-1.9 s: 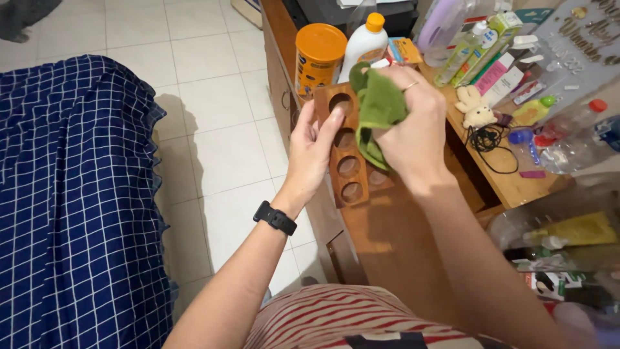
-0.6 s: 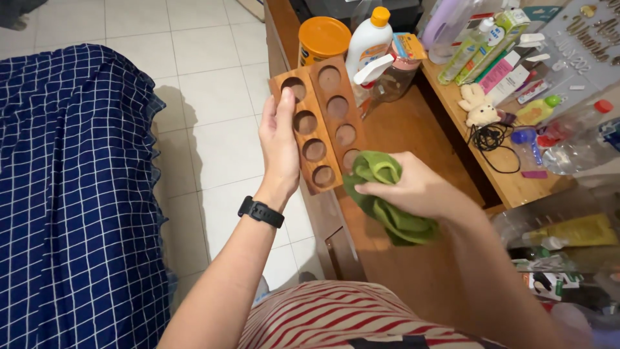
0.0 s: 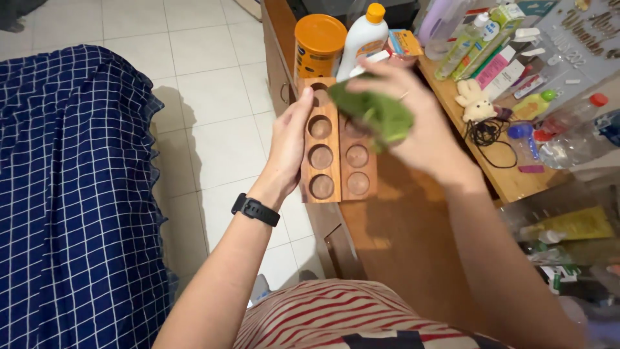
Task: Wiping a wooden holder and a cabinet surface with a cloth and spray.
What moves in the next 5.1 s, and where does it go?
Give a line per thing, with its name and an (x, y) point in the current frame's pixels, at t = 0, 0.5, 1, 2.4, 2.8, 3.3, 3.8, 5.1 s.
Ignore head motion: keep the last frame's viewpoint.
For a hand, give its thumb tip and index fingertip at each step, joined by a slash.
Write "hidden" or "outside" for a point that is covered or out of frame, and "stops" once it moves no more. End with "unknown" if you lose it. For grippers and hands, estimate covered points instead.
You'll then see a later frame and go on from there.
wooden holder with round holes: (337, 142) (342, 156) (358, 135) (377, 161) (381, 159) (358, 144) (362, 166) (374, 143)
green cloth: (376, 112) (371, 128) (394, 143) (407, 128) (421, 143) (398, 137) (422, 140) (439, 145)
left hand: (306, 93)/(325, 103) (317, 111)/(332, 119) (325, 132)/(325, 116) (367, 162)/(376, 141) (372, 164)/(379, 148) (366, 148)/(361, 126) (361, 122)/(364, 109) (317, 101)/(342, 110)
right hand: (361, 125)/(356, 87) (353, 116)/(361, 101) (409, 112)/(399, 126) (392, 112)/(387, 116) (404, 127)/(406, 127) (373, 150)/(385, 124) (413, 108)/(394, 105) (422, 130)/(426, 112)

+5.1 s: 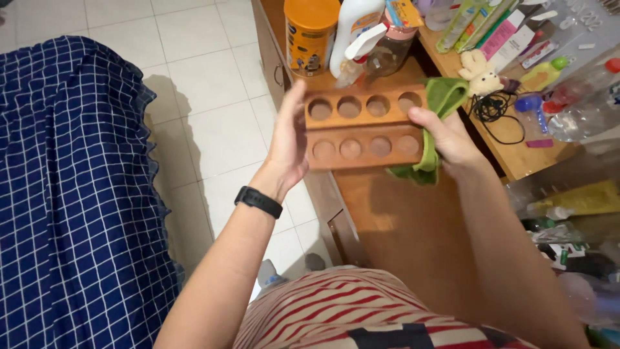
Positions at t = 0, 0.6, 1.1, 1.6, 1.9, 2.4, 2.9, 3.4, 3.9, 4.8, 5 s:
wooden holder with round holes: (365, 128) (347, 119) (330, 123) (377, 134) (364, 156) (377, 172) (405, 188) (408, 208) (399, 202) (406, 195) (420, 165)
green cloth: (434, 126) (379, 117) (350, 179) (412, 158) (403, 159) (392, 222) (430, 236) (449, 229) (405, 179) (447, 182) (461, 200)
left hand: (300, 86)/(328, 93) (330, 120)/(336, 108) (306, 131)/(309, 122) (356, 149)/(340, 138) (361, 180)/(333, 154) (364, 187)/(353, 150) (390, 181)/(412, 172) (394, 201)/(421, 187) (396, 244)/(378, 182) (406, 238)/(384, 179) (419, 208)/(398, 152)
right hand: (416, 111)/(421, 89) (388, 130)/(390, 89) (345, 198)/(338, 173) (457, 124)/(398, 115) (379, 164)/(371, 153) (378, 190)/(387, 202) (438, 214)/(445, 213) (453, 212)/(459, 205) (399, 177)/(405, 164) (448, 186)/(456, 167) (444, 209)/(446, 185)

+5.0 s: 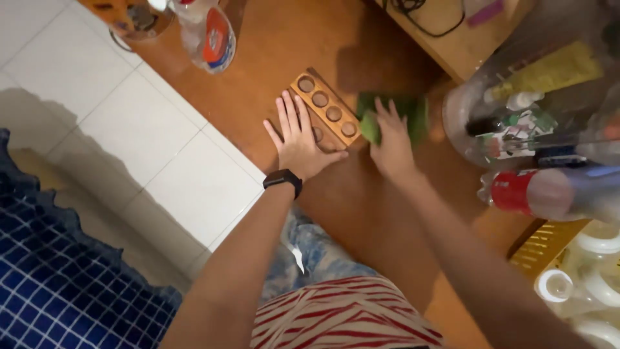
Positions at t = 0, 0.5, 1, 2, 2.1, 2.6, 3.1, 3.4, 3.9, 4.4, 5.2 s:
wooden holder with round holes: (321, 113) (369, 40) (391, 15) outside outside outside (375, 8) (372, 12) outside outside outside
green cloth: (392, 117) (411, 126) (412, 119) (329, 66) (325, 51) (337, 115) (323, 124) (323, 124) (323, 124) (323, 124) (344, 109)
spray bottle with white trigger head: (205, 34) (205, 34) (205, 34) (205, 34) (205, 34) (205, 34) outside outside outside outside (269, 41)
left hand: (347, 156)/(293, 98) (392, 85)/(341, 32) (412, 60)/(360, 13) (281, 27)/(288, 13) (272, 28)/(276, 14) (240, 18)/(214, 5) outside outside outside outside outside
right hand: (377, 140)/(369, 111) (403, 117)/(419, 95) (408, 95)/(424, 86) (294, 60)/(300, 16) (282, 39)/outside (283, 96)/(303, 61) (370, 23)/(407, 4) (367, 28)/(385, 19) outside outside (305, 100)/(326, 87)

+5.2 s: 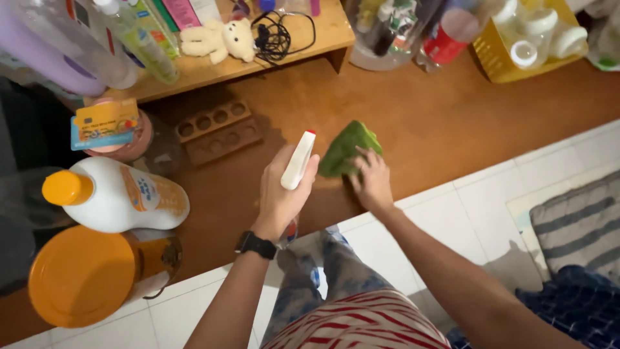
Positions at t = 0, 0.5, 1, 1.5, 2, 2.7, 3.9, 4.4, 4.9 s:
green cloth: (350, 149) (432, 129) (460, 131) (495, 100) (515, 125) (477, 131) (460, 148) (446, 144) (422, 135)
spray bottle with white trigger head: (294, 179) (390, 174) (486, 166) (489, 193) (531, 190) (506, 177) (471, 166) (411, 139) (340, 98)
left hand: (315, 158)/(308, 153) (421, 152)/(414, 144) (523, 155)/(523, 132) (544, 173)/(537, 158) (610, 153)/(591, 126) (557, 143)/(528, 139) (504, 149)/(480, 148) (428, 132)/(422, 117) (358, 89)/(356, 72)
right hand: (349, 177)/(350, 156) (483, 127)/(452, 110) (519, 119)/(486, 102) (593, 103)/(565, 81) (557, 125)/(534, 103) (535, 121)/(504, 109) (506, 131)/(479, 121) (475, 126)/(466, 124) (424, 136)/(427, 123)

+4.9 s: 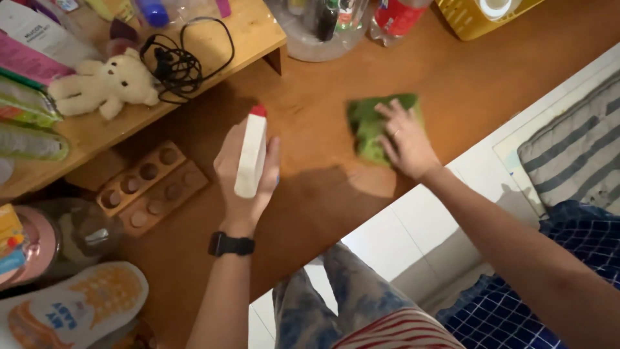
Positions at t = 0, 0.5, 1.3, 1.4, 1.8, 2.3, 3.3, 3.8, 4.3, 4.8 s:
green cloth: (382, 127) (317, 141) (333, 157) (350, 165) (343, 124) (266, 94) (222, 92) (322, 133) (299, 126) (414, 88)
spray bottle with white trigger head: (251, 160) (256, 163) (265, 162) (264, 163) (260, 167) (207, 158) (175, 157) (189, 155) (231, 145) (257, 135)
left hand: (273, 137)/(261, 121) (275, 154)/(270, 138) (280, 159)/(274, 152) (278, 158)/(272, 154) (270, 159)/(266, 152) (224, 150)/(214, 135) (195, 151)/(190, 142) (206, 148)/(201, 141) (246, 147)/(240, 132) (269, 137)/(262, 135)
right hand: (381, 140)/(380, 124) (304, 151)/(295, 130) (321, 170)/(309, 151) (353, 180)/(336, 166) (337, 130)/(327, 104) (243, 93)/(236, 70) (202, 95)/(203, 87) (330, 145)/(309, 122) (290, 140)/(276, 124) (406, 91)/(403, 70)

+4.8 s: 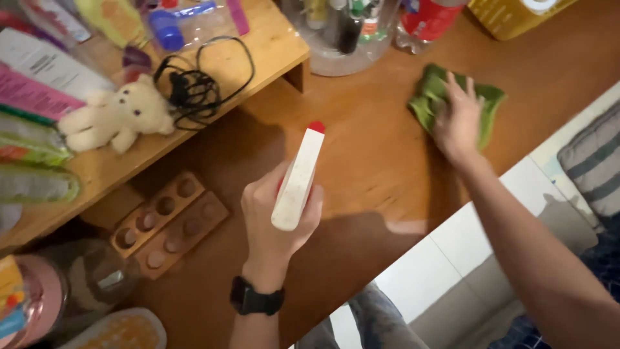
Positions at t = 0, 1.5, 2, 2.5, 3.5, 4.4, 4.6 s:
green cloth: (453, 105) (491, 160) (377, 224) (445, 232) (432, 202) (395, 283) (402, 268)
spray bottle with white trigger head: (298, 180) (412, 175) (325, 316) outside outside outside outside
left hand: (311, 181)/(304, 181) (426, 179)/(428, 172) (351, 315)/(351, 309) outside (412, 347)/(412, 341) outside outside
right hand: (444, 108)/(440, 86) (484, 166)/(481, 142) (361, 232)/(354, 215) (452, 239)/(470, 224) (449, 202)/(454, 193) (390, 290)/(395, 278) (389, 280)/(398, 266)

